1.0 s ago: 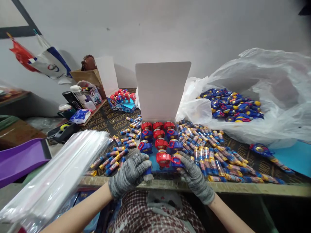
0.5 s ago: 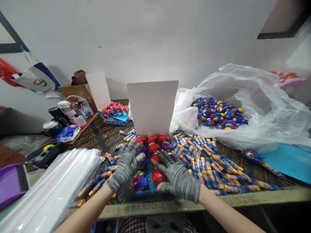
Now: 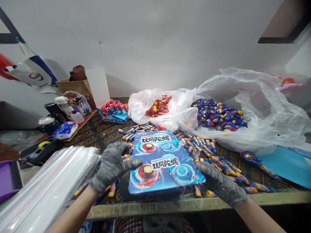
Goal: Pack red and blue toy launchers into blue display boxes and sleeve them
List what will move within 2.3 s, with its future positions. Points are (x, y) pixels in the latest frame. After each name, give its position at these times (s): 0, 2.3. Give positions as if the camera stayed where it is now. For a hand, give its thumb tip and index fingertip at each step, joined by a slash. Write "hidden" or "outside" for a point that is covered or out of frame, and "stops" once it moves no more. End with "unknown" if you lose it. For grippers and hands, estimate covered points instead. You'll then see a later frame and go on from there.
left hand: (141, 158)/(132, 157) (127, 169)/(127, 170)
right hand: (195, 169)/(190, 175) (185, 169)/(184, 160)

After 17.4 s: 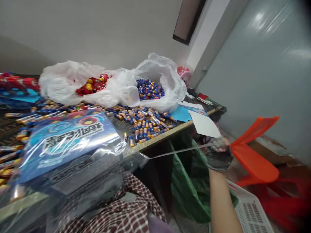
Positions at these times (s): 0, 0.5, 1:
clear plastic sleeve: hidden (90, 173) (83, 163)

